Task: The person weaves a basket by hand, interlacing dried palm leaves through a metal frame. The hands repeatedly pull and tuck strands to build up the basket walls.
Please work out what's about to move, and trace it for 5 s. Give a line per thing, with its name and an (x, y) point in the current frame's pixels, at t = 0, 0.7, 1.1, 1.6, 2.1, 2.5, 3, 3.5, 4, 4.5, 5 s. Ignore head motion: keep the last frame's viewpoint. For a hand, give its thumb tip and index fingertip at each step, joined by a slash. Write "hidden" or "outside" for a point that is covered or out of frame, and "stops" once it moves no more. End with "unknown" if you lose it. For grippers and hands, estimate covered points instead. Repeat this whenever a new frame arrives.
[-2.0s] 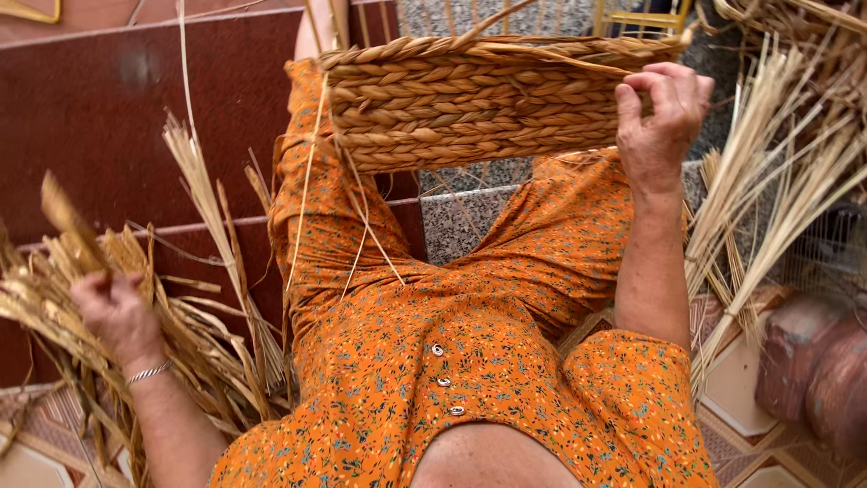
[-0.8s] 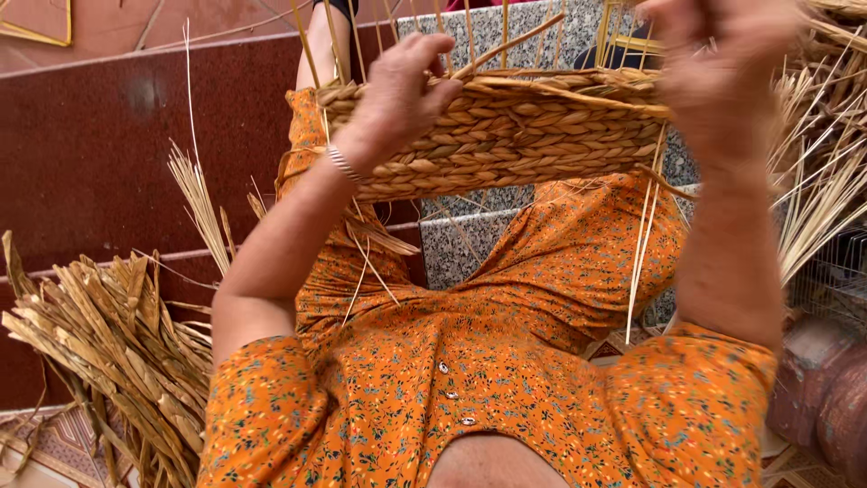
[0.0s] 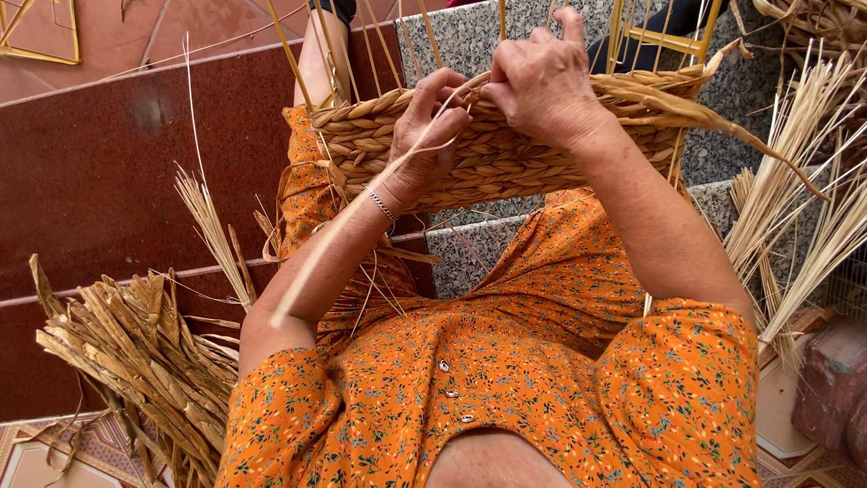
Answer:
woven basket on yellow metal frame: (501, 129) (506, 129) (508, 129) (502, 124) (499, 131) (502, 127) (498, 128) (493, 128) (497, 114) (492, 118) (465, 106)
dried palm leaf strand: (684, 110) (693, 111) (696, 105) (698, 99) (634, 107) (508, 6) outside outside (532, 3) (562, 12) (576, 30)
left hand: (460, 115)/(457, 93) (466, 100)/(465, 99) (470, 92)/(463, 94) (468, 64)/outside (473, 110)/(494, 84) (479, 59)/(476, 54) (489, 84)/(497, 93) (491, 74)/(500, 79) (315, 73)/(314, 62) (297, 72)/(311, 98) (272, 52)/(294, 72)
right hand: (484, 89)/(505, 81) (490, 78)/(505, 76) (485, 74)/(502, 75) (539, 89)/(557, 70) (612, 131)/(630, 104) outside (509, 30)/(495, 7) (528, 33)/(524, 14) (544, 43)/(543, 53) (621, 49)/(604, 68) (593, 57)/(579, 56)

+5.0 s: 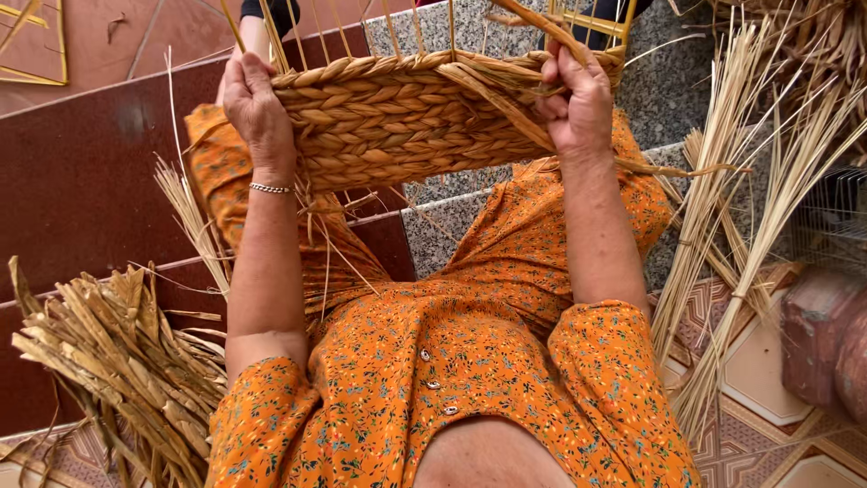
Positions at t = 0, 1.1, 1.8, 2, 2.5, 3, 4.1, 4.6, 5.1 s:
woven basket on yellow metal frame: (444, 106) (433, 110) (437, 125) (440, 125) (440, 126) stops
dried palm leaf strand: (549, 27) (663, 145) (605, 137) (611, 138) (660, 108) (598, 144) (621, 121) (675, 57) (659, 120)
left hand: (248, 58)/(271, 77) (250, 33)/(253, 40) (487, 66)/(484, 66) (464, 87)/(491, 69) (488, 111)/(487, 102) (477, 100)/(475, 93) (492, 79)/(498, 77) (499, 130)/(506, 79) (503, 104)/(506, 87)
right hand: (566, 53)/(552, 52) (674, 127)/(638, 135) (498, 144)/(512, 128) (515, 135)/(518, 128) (538, 86)/(546, 90) (507, 98)/(526, 95) (530, 142)/(541, 140) (549, 80)/(555, 70) (547, 114)/(557, 100)

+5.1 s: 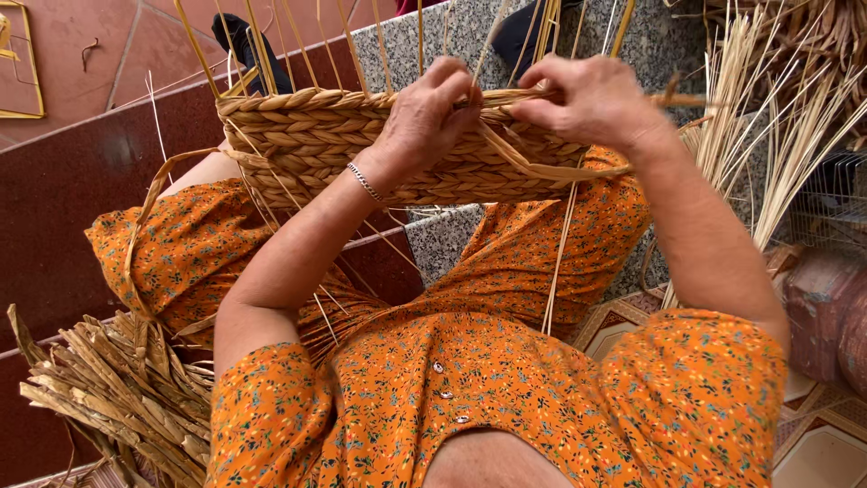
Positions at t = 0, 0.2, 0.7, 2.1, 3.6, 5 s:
woven basket on yellow metal frame: (409, 133) (406, 129) (399, 129) (405, 134) (394, 111) (384, 126)
dried palm leaf strand: (637, 100) (605, 100) (610, 127) (651, 100) (720, 149) (650, 28)
left hand: (476, 101)/(476, 84) (471, 99)/(463, 94) (462, 67)/(479, 31) (511, 97)/(486, 100) (486, 70)/(485, 28) (498, 110)/(475, 102)
right hand: (522, 106)/(532, 90) (482, 89)/(516, 87) (507, 134)/(533, 117) (516, 99)/(550, 98) (558, 96)/(564, 95) (531, 50)/(545, 51)

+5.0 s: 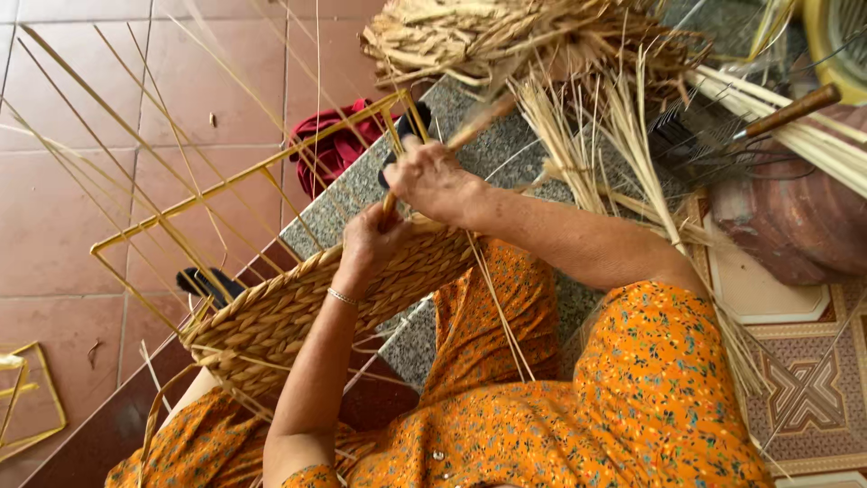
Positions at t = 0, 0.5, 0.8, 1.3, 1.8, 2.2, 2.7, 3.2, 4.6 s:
woven basket on yellow metal frame: (332, 278) (343, 281) (337, 291) (329, 290) (327, 288) (325, 284) (328, 292) (325, 295) (321, 296)
dried palm leaf strand: (474, 129) (517, 169) (477, 188) (482, 173) (481, 197) (471, 177) (533, 153) (494, 207) (530, 161)
left hand: (411, 225)/(393, 228) (387, 205)/(394, 209) (371, 204)/(385, 213) (393, 225)/(382, 224) (390, 209)/(390, 197) (409, 231)/(403, 197) (412, 217)/(406, 207) (389, 201)/(388, 200) (435, 209)/(420, 213)
right hand: (407, 180)/(416, 176) (491, 195)/(488, 190) (550, 161)/(546, 145) (413, 220)/(431, 204) (445, 227)/(449, 219) (436, 193)/(443, 188) (453, 199)/(460, 191) (434, 214)/(454, 204) (459, 197)/(465, 193)

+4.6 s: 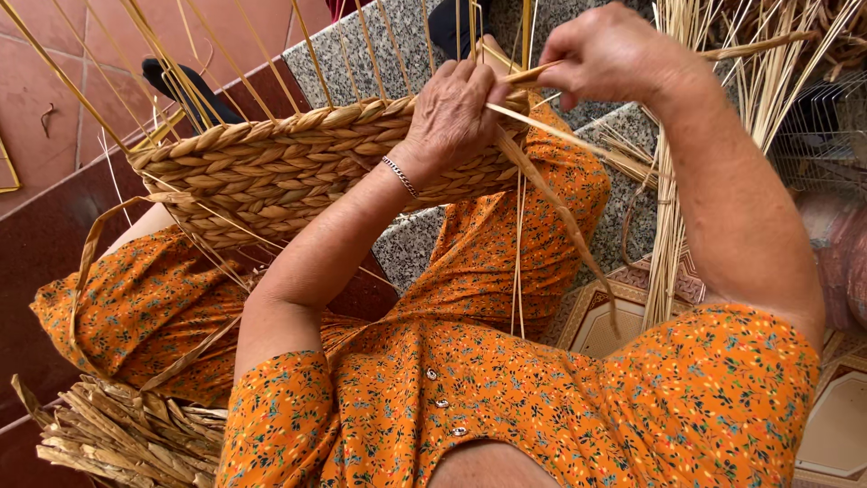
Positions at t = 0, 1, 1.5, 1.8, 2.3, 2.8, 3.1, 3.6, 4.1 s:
woven basket on yellow metal frame: (332, 156) (325, 158) (327, 156) (326, 152) (321, 153) (315, 154) (312, 156) (318, 147) (322, 145)
dried palm leaf strand: (664, 60) (576, 107) (587, 26) (684, 36) (599, 108) (585, 76) (603, 65) (611, 79) (592, 88)
left hand: (505, 86)/(484, 86) (475, 63)/(480, 35) (509, 107)/(488, 100) (496, 71)/(497, 58) (474, 47)/(473, 44) (493, 42)/(464, 29) (497, 103)/(507, 76) (490, 55)/(477, 38) (492, 55)/(474, 40)
right hand: (544, 80)/(552, 77) (519, 120)/(537, 109) (547, 43)/(565, 40) (548, 76)/(559, 62) (525, 88)/(549, 80) (506, 142)/(528, 108) (533, 97)/(535, 89) (520, 14)/(516, 17) (514, 25)/(512, 38)

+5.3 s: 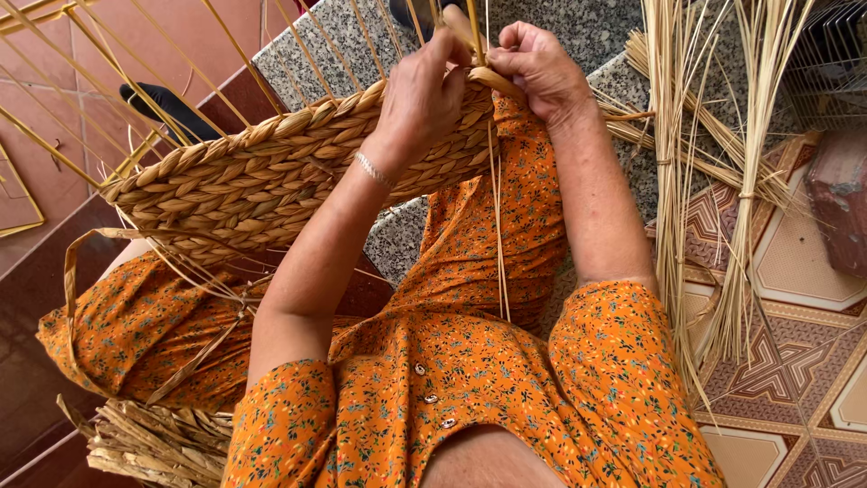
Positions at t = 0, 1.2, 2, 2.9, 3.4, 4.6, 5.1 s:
dried palm leaf strand: (542, 95) (518, 61) (568, 13) outside outside (379, 47) (423, 101)
left hand: (451, 66)/(454, 59) (426, 175)/(427, 168) (448, 56)/(445, 29) (470, 28)/(467, 18) (465, 40)/(463, 20) (473, 57)/(465, 55) (475, 67)/(471, 71)
right hand: (490, 50)/(502, 38) (532, 19)/(525, 35) (525, 27)/(513, 27) (503, 15)/(503, 3) (505, 2)/(508, 4) (498, 76)/(521, 73) (497, 25)/(503, 28)

